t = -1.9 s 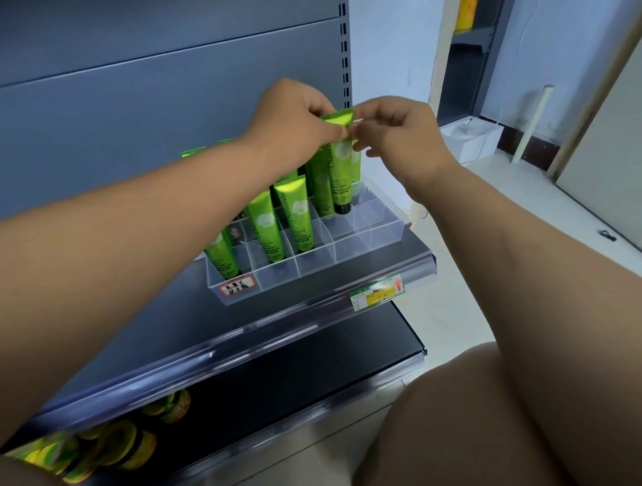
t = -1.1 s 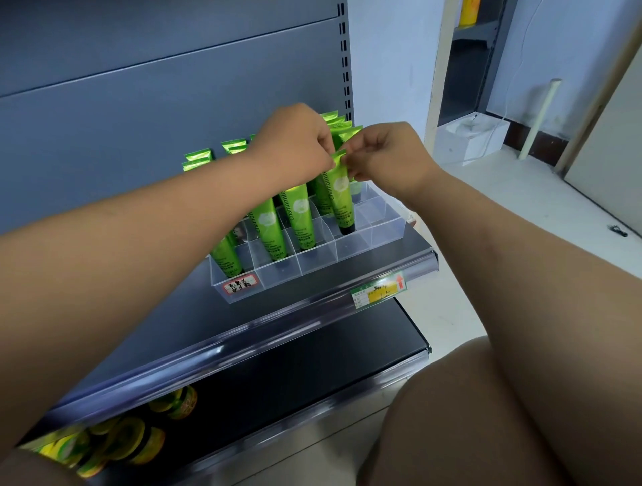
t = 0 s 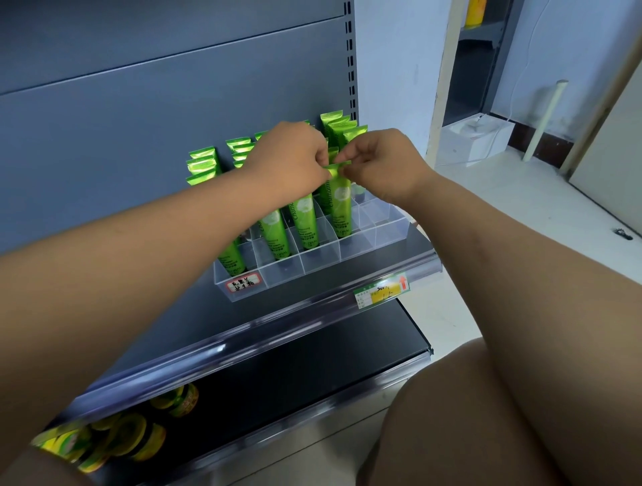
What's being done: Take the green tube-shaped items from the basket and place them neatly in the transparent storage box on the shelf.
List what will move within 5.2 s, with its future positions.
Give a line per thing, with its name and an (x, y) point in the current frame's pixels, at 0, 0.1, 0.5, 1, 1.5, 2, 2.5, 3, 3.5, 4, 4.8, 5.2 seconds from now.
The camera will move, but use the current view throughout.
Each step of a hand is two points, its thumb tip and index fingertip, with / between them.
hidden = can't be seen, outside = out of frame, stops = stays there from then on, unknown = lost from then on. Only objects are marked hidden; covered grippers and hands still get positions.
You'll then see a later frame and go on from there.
left hand: (325, 170)/(324, 168) (323, 170)/(324, 169) (317, 168)/(321, 170) (320, 169)/(315, 174) (326, 158)/(305, 156) (109, 211)/(65, 196) outside outside outside outside outside outside
right hand: (345, 167)/(336, 162) (345, 168)/(336, 161) (341, 169)/(333, 163) (340, 166)/(329, 161) (341, 156)/(330, 147) (137, 191)/(158, 154) outside outside outside outside outside outside

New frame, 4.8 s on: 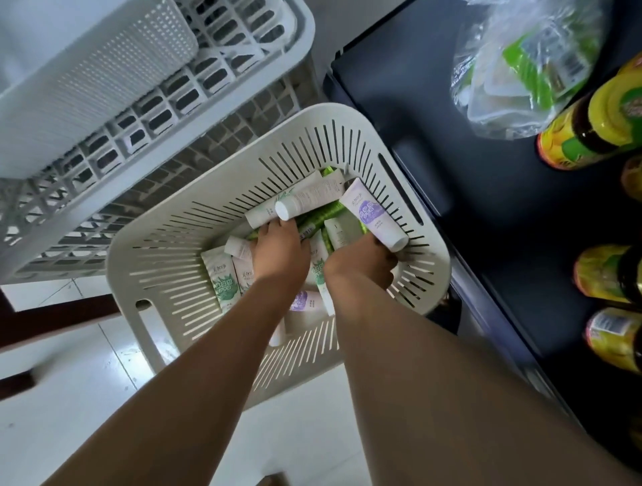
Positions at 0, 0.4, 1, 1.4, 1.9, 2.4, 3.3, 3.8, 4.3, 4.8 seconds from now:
green tube with black cap: (319, 216) (300, 226) (304, 232) (295, 229) (202, 228) hidden hidden hidden hidden hidden
green tube with black cap: hidden (345, 221) (342, 220) (351, 205) (279, 147) hidden hidden hidden hidden hidden
left hand: (304, 238)/(286, 222) (288, 241)/(288, 240) (290, 244)/(283, 242) (270, 244)/(271, 243) (234, 259)/(243, 250) unknown
right hand: (345, 256)/(379, 235) (341, 255)/(349, 251) (323, 251)/(332, 241) (356, 234)/(353, 235) (303, 144)/(318, 134) unknown

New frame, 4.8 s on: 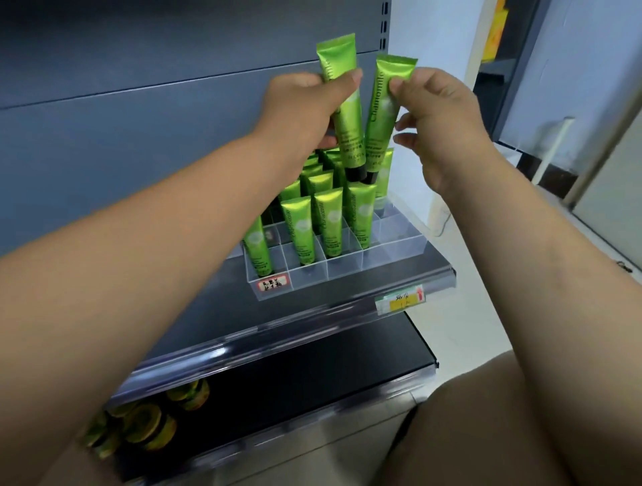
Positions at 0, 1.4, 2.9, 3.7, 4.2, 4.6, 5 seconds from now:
green tube with black cap: (346, 107) (393, 147) (397, 161) (411, 170) (409, 184) (404, 201) (403, 207)
green tube with black cap: (383, 118) (398, 189) (391, 193) stops
left hand: (359, 77)/(348, 99) (398, 127)/(384, 125) (407, 140)/(390, 140) (415, 139)/(401, 150) (411, 157)/(407, 154) (400, 174)/(397, 171) (397, 183)/(392, 183)
right hand: (393, 87)/(404, 97) (407, 173)/(396, 163) (399, 170)/(401, 150) (425, 155)/(413, 146) (428, 168)/(425, 170) (420, 182)/(416, 184) (417, 190)/(411, 192)

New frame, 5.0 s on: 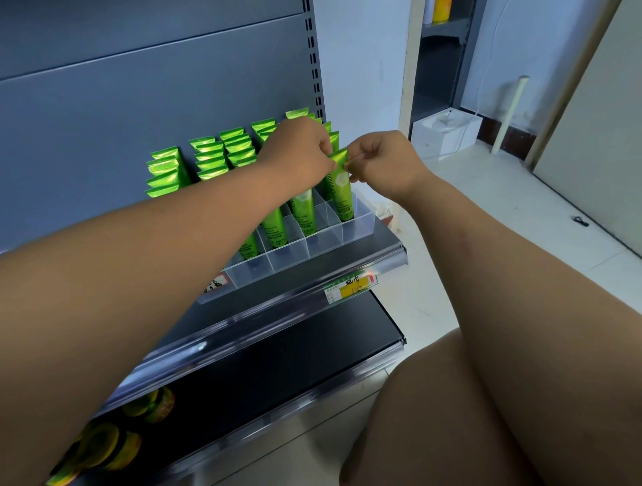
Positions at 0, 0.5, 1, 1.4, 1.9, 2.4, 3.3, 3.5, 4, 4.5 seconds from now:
green tube with black cap: (340, 186) (344, 184) (333, 175) stops
left hand: (331, 161)/(327, 161) (326, 145)/(318, 156) (282, 134)/(261, 125) (48, 232)/outside outside outside outside outside outside outside
right hand: (355, 166)/(350, 169) (370, 162)/(354, 159) (322, 141)/(325, 115) (117, 201)/(143, 162) outside outside outside outside outside outside

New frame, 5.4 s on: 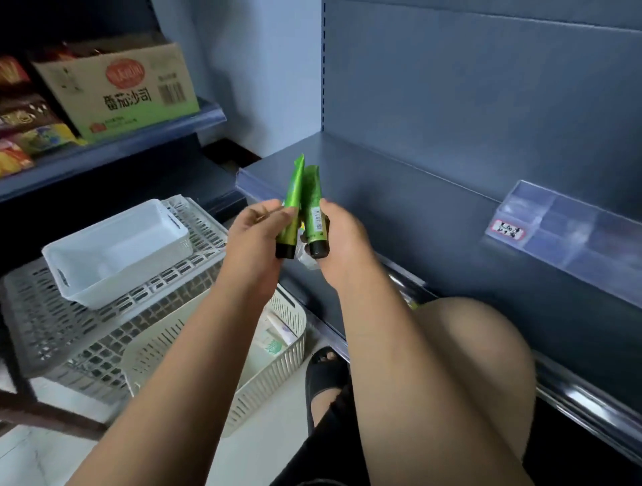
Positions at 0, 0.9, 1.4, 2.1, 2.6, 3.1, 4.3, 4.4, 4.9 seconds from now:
green tube with black cap: (292, 207) outside outside outside outside outside outside outside outside
green tube with black cap: (315, 211) outside outside outside outside outside outside outside outside
left hand: (295, 215)/(283, 206) outside outside outside outside outside outside outside outside
right hand: (316, 204)/(303, 213) outside outside outside outside outside outside outside outside

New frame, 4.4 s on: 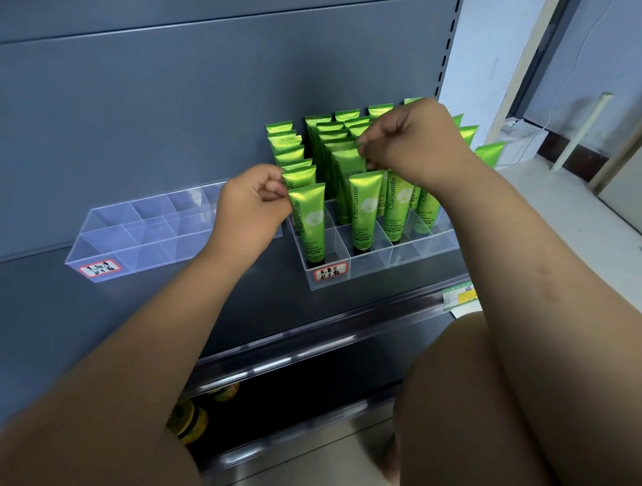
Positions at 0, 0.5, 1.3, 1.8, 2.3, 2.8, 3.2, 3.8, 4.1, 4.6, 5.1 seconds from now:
left hand: (280, 204)/(289, 183) (282, 206)/(287, 186) (288, 203)/(291, 191) (283, 205)/(291, 191) (286, 211)/(291, 200) (288, 213)/(286, 201) (187, 209)/(167, 189) outside outside outside outside
right hand: (368, 147)/(364, 152) (373, 152)/(362, 153) (374, 154)/(365, 155) (378, 152)/(360, 155) (375, 154)/(359, 156) (336, 173)/(324, 149) (230, 222)/(234, 180) outside outside outside outside

